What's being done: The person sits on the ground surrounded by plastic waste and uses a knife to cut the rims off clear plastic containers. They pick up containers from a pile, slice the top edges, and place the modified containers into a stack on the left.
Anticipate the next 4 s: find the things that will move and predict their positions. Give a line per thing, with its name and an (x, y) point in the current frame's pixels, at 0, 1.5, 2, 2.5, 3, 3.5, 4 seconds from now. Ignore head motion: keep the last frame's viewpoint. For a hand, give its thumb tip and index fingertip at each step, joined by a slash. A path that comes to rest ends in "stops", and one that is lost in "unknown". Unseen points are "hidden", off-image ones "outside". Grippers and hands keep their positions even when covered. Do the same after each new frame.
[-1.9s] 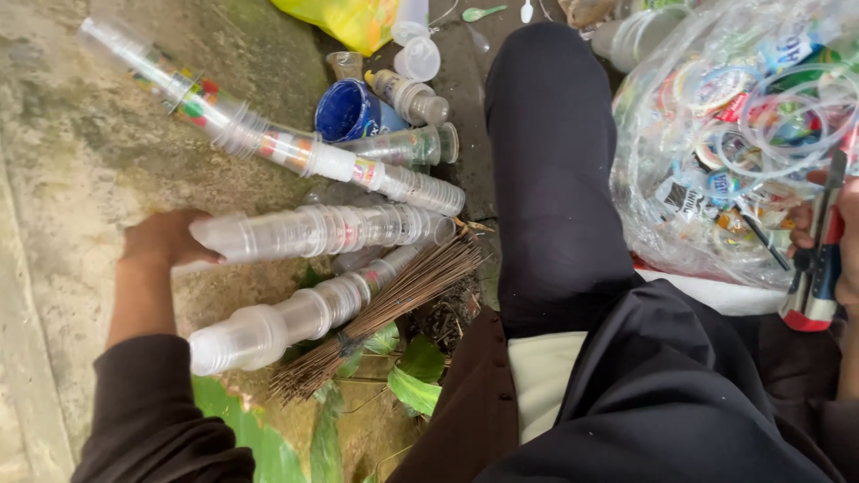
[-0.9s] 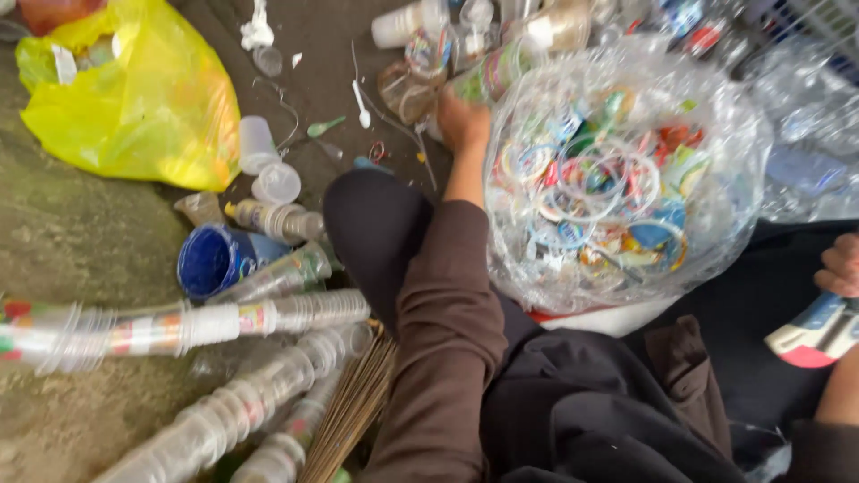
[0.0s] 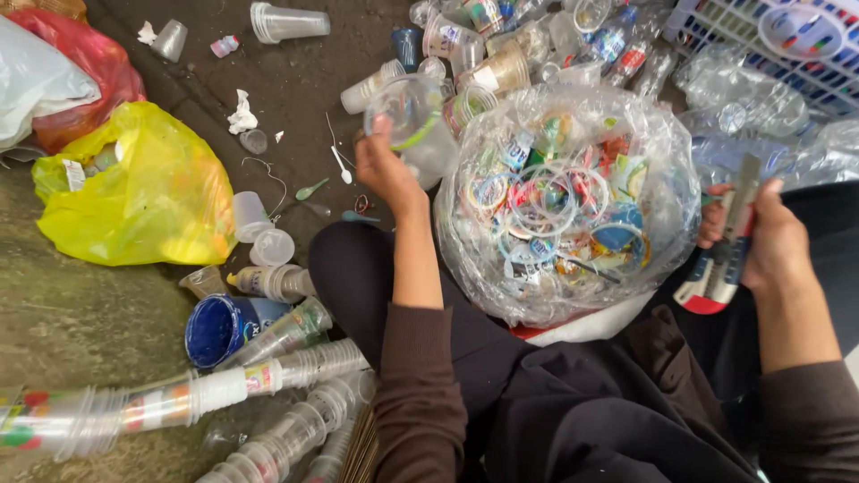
utility knife with red-tipped handle: (725, 244) (605, 293) (612, 291) (642, 278) (595, 267) stops
clear plastic cup: (413, 130) (524, 222) (537, 237) (547, 219) (537, 245) (528, 261) (520, 279)
left hand: (381, 129)/(392, 132) (545, 242)/(545, 266) (558, 259)/(553, 279) (562, 267)/(533, 278) (563, 283)/(536, 222) (553, 301)/(549, 231) (536, 298)/(552, 242)
right hand: (770, 173)/(715, 187) (567, 273)/(579, 258) (567, 264)/(583, 249) (592, 258)/(597, 214) (590, 270)/(587, 232) (600, 269)/(584, 229) (600, 271)/(572, 242)

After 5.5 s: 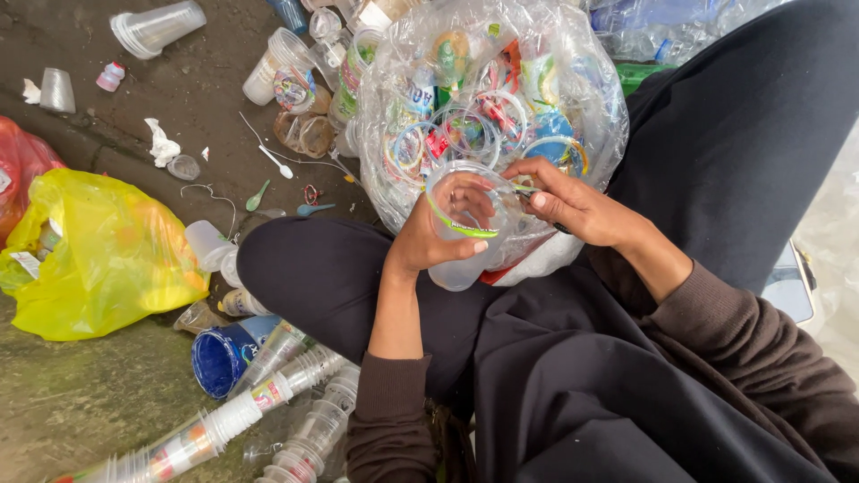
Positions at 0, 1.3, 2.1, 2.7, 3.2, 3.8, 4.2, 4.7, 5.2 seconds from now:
utility knife with red-tipped handle: (529, 193) (535, 201) (543, 201) (547, 208) (556, 206) (561, 218) (566, 213) (579, 233) (571, 236)
clear plastic cup: (464, 224) (480, 250) (470, 234) (490, 256) (489, 255) (481, 268) (484, 258) (503, 278) (505, 294)
left hand: (484, 251)/(488, 190) (477, 278)/(513, 216) (475, 277)/(493, 197) (481, 310)/(532, 239) (460, 270)/(524, 216) (431, 256)/(523, 235) (452, 243)/(514, 206) (492, 242)/(514, 234) (489, 243)/(517, 251)
right hand: (538, 190)/(507, 174) (534, 208)/(503, 179) (550, 208)/(513, 170) (546, 221)/(501, 188) (561, 219)/(516, 178) (569, 227)/(517, 185) (570, 225)/(530, 180) (580, 253)/(546, 212) (570, 263)/(540, 206)

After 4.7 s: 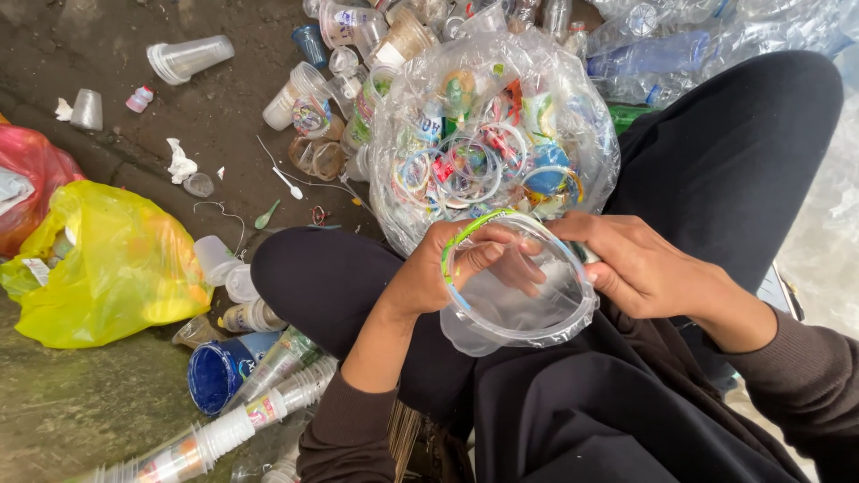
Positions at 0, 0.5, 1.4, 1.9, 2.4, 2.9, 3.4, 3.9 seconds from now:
utility knife with red-tipped handle: (582, 252) (575, 254) (577, 250) (570, 267) (564, 270) (540, 253) (487, 252) (485, 246)
clear plastic cup: (510, 293) (512, 310) (512, 319) (510, 333) (502, 341) (497, 333) (453, 295) (446, 304)
plastic cup rim with green label: (518, 275) (508, 278) (516, 276) (513, 294) (514, 308) (514, 269) (449, 188) (449, 188)
left hand: (500, 258)/(521, 251) (497, 260)/(523, 269) (513, 254)/(533, 250) (517, 263)/(528, 274) (524, 284)/(532, 295) (510, 264)/(512, 279) (452, 236)/(452, 260) (435, 244)/(456, 249)
right hand: (584, 270)/(551, 233) (574, 279)/(546, 227) (578, 268)/(546, 221) (575, 282)/(529, 236) (570, 289)/(522, 251) (527, 246)/(496, 234) (459, 210)/(455, 226) (461, 214)/(449, 225)

